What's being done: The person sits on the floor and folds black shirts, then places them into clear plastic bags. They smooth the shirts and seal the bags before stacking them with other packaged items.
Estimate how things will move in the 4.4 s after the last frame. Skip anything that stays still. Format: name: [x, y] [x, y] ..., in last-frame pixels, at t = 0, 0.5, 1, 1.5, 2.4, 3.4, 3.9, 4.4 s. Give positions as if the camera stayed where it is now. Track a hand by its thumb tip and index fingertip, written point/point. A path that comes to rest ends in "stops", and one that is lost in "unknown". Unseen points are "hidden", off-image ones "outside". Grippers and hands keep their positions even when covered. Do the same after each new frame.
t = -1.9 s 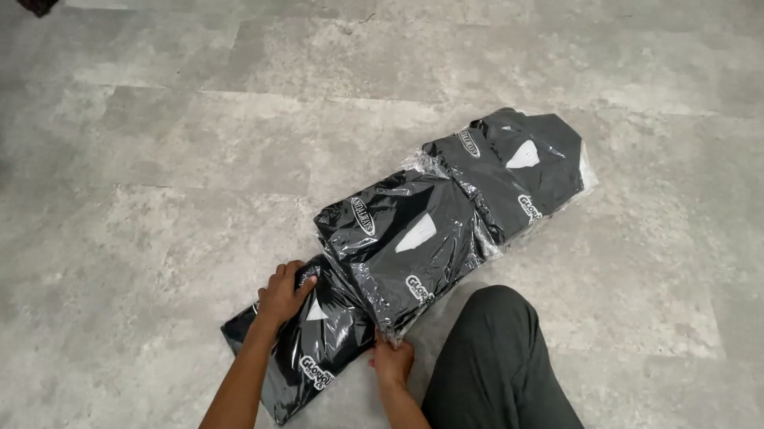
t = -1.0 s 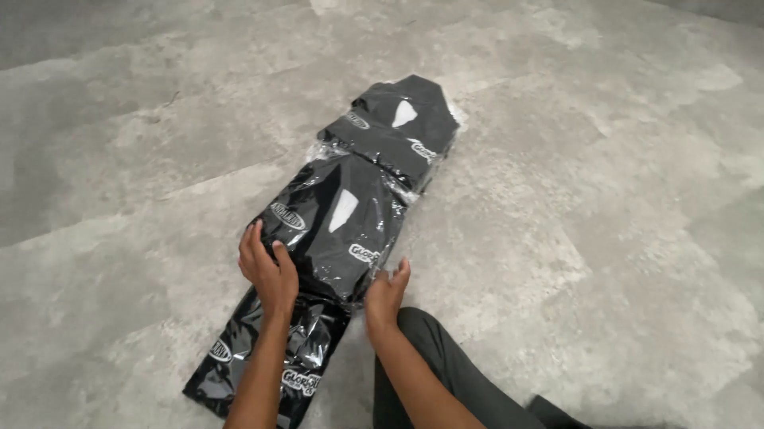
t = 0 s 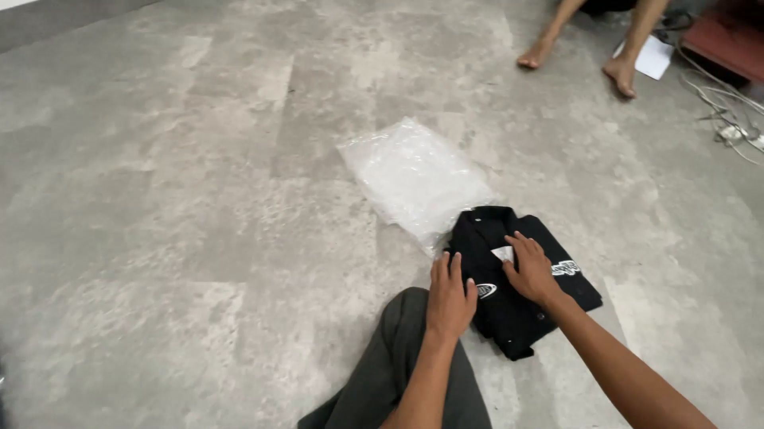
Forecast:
folded black shirt with white logos: [523, 274] [520, 278] [531, 283] [534, 295] [524, 292] [236, 330] [224, 344] [227, 341]
left hand: [471, 281]/[459, 254] [497, 300]/[463, 290] [489, 297]/[478, 294] [503, 303]/[473, 277] [483, 303]/[462, 264] [204, 371]/[162, 339] [218, 355]/[181, 338] [232, 349]/[194, 334]
right hand: [506, 262]/[505, 238] [557, 264]/[583, 277] [565, 279]/[557, 274] [569, 295]/[568, 265] [557, 280]/[553, 237] [268, 301]/[261, 260] [228, 341]/[224, 300] [230, 344]/[224, 304]

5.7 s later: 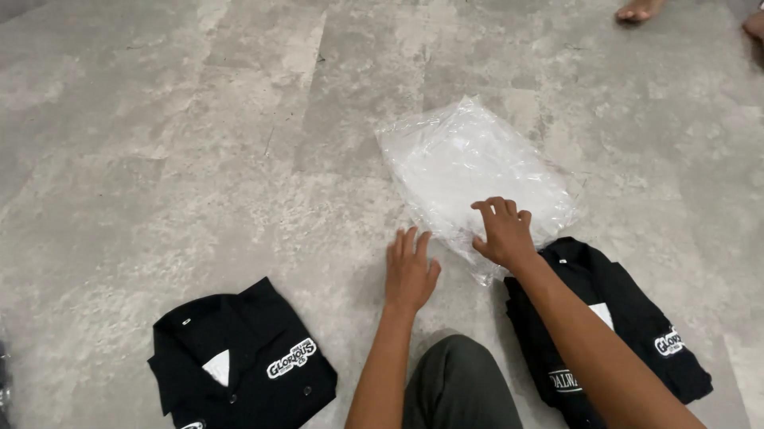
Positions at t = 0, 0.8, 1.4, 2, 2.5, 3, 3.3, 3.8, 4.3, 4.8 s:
folded black shirt with white logos: [242, 367] [242, 367] [242, 367] [242, 367] [242, 367] [242, 367] [242, 367] [253, 377] [315, 322] [304, 334]
clear plastic bag: [475, 181] [481, 183] [349, 250] [220, 354] [179, 404] [173, 404] [161, 399] [152, 407] outside outside
left hand: [435, 263]/[429, 233] [452, 246]/[448, 233] [334, 285]/[328, 269] [201, 395]/[196, 377] outside outside outside/[218, 407] [216, 425]/[207, 400] outside/[201, 418] [219, 427]/[198, 403]
right hand: [477, 241]/[474, 209] [458, 215]/[454, 208] [396, 321]/[380, 310] [299, 418]/[299, 415] outside [254, 424]/[252, 401] [239, 410]/[245, 408] [249, 365]/[272, 342] [334, 345]/[356, 340] [297, 300]/[289, 283]

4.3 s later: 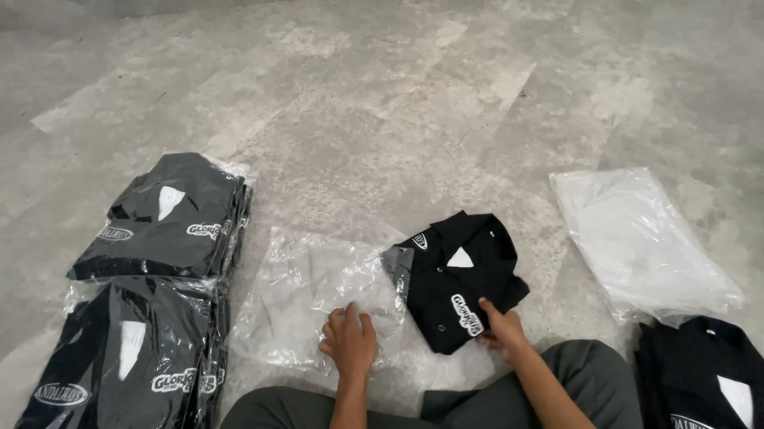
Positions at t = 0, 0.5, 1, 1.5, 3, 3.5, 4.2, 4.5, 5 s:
folded black shirt with white logos: [460, 280] [446, 285] [447, 297] [450, 316] [468, 270] [470, 271] [476, 287] [462, 288] [458, 285]
clear plastic bag: [320, 300] [310, 303] [312, 317] [308, 312] [329, 305] [329, 299] [342, 275] [338, 257] [337, 253]
left hand: [361, 315]/[356, 305] [372, 315]/[363, 291] [377, 311]/[367, 290] [369, 316]/[369, 292] [369, 312]/[357, 291] [366, 302]/[346, 278] [390, 323]/[371, 304] [380, 303]/[372, 303] [365, 280]/[366, 284]
right hand: [482, 299]/[490, 309] [461, 254]/[457, 240] [459, 268]/[450, 250] [458, 290]/[445, 276] [468, 287]/[467, 273] [466, 286]/[480, 237] [481, 302]/[493, 256] [474, 308]/[476, 259] [463, 303]/[481, 257]

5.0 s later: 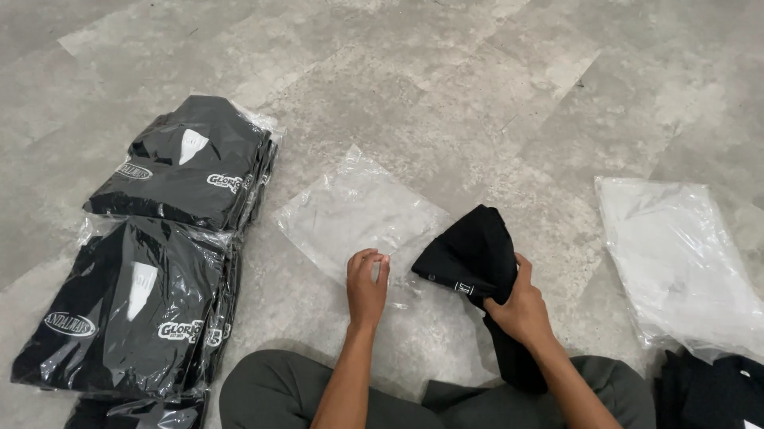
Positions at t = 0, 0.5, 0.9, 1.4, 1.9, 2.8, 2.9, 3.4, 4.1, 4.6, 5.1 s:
folded black shirt with white logos: [483, 280] [458, 296] [455, 299] [450, 297] [445, 299] [428, 287] [428, 285] [427, 278] [419, 249] [398, 231] [377, 205]
clear plastic bag: [361, 226] [360, 222] [360, 225] [358, 222] [377, 216] [417, 212] [418, 210] [399, 206] [392, 221] [381, 224] [376, 211]
left hand: [386, 259]/[386, 263] [397, 261]/[400, 259] [426, 263]/[413, 254] [421, 236]/[420, 226] [438, 236]/[435, 240] [363, 251]/[356, 237] [368, 246]/[365, 237] [380, 276]/[358, 249] [395, 288]/[387, 258] [394, 290]/[359, 279] [390, 296]/[370, 277]
right hand: [488, 300]/[515, 256] [455, 311]/[479, 281] [450, 314]/[465, 280] [446, 316]/[460, 278] [444, 313]/[451, 271] [435, 293]/[446, 271] [436, 291]/[448, 270] [427, 294]/[454, 254] [425, 267]/[440, 239] [406, 255]/[426, 221] [385, 223]/[411, 194]

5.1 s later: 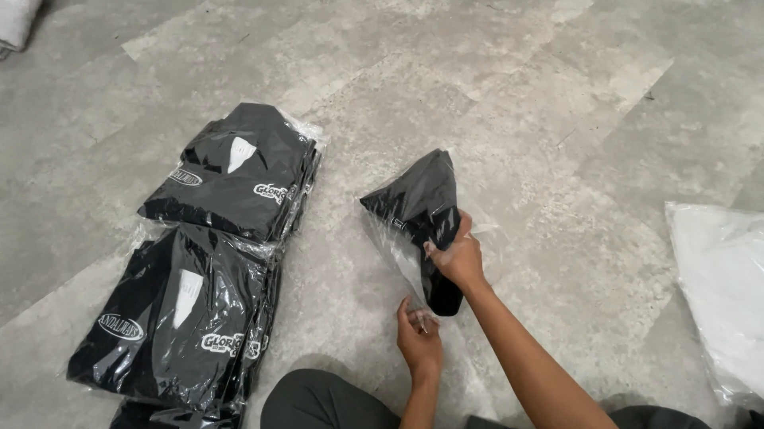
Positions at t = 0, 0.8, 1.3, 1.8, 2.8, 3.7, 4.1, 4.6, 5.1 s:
folded black shirt with white logos: [421, 224] [425, 231] [448, 234] [461, 246] stops
clear plastic bag: [418, 229] [427, 238] [447, 241] [462, 255] stops
left hand: [429, 319]/[408, 297] [423, 323]/[400, 306] [423, 328]/[406, 306] [436, 316]/[422, 292] [425, 327]/[430, 326] [429, 315]/[432, 318] [428, 312]/[426, 315] [418, 309]/[417, 311] [409, 301]/[407, 306]
right hand: [428, 243]/[457, 213] [395, 282]/[410, 236] [405, 271]/[432, 231] [499, 338]/[500, 328] [499, 319]/[502, 311] [523, 318]/[524, 319] [519, 306]/[525, 311] [516, 303]/[522, 306] [513, 303]/[517, 302]

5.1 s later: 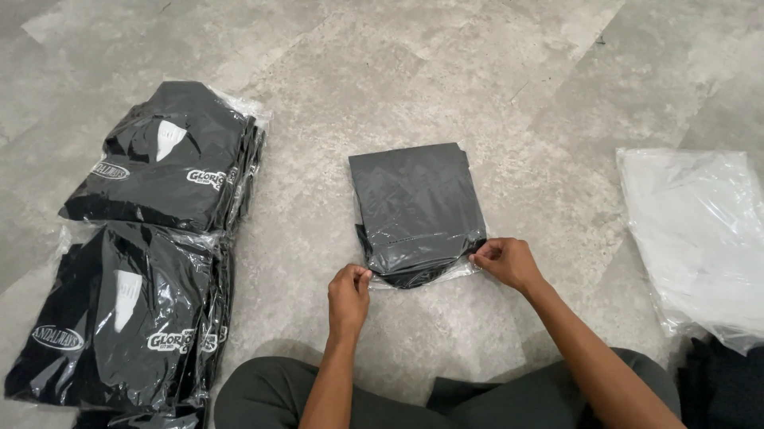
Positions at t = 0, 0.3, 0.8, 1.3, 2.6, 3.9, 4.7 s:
folded black shirt with white logos: [417, 212] [417, 212] [417, 212] [417, 212] [415, 202] [415, 210] [423, 258]
clear plastic bag: [417, 216] [414, 216] [416, 215] [418, 214] [415, 205] [419, 213] [424, 260]
left hand: [368, 273]/[367, 277] [368, 274]/[361, 273] [370, 272]/[359, 274] [371, 270]/[360, 270] [423, 257]/[419, 220] [375, 272]/[361, 265] [360, 313]/[355, 308]
right hand: [471, 263]/[476, 262] [468, 263]/[486, 259] [483, 260]/[489, 252] [491, 253]/[496, 248] [421, 259]/[416, 217] [417, 277]/[407, 250] [462, 311]/[455, 297]

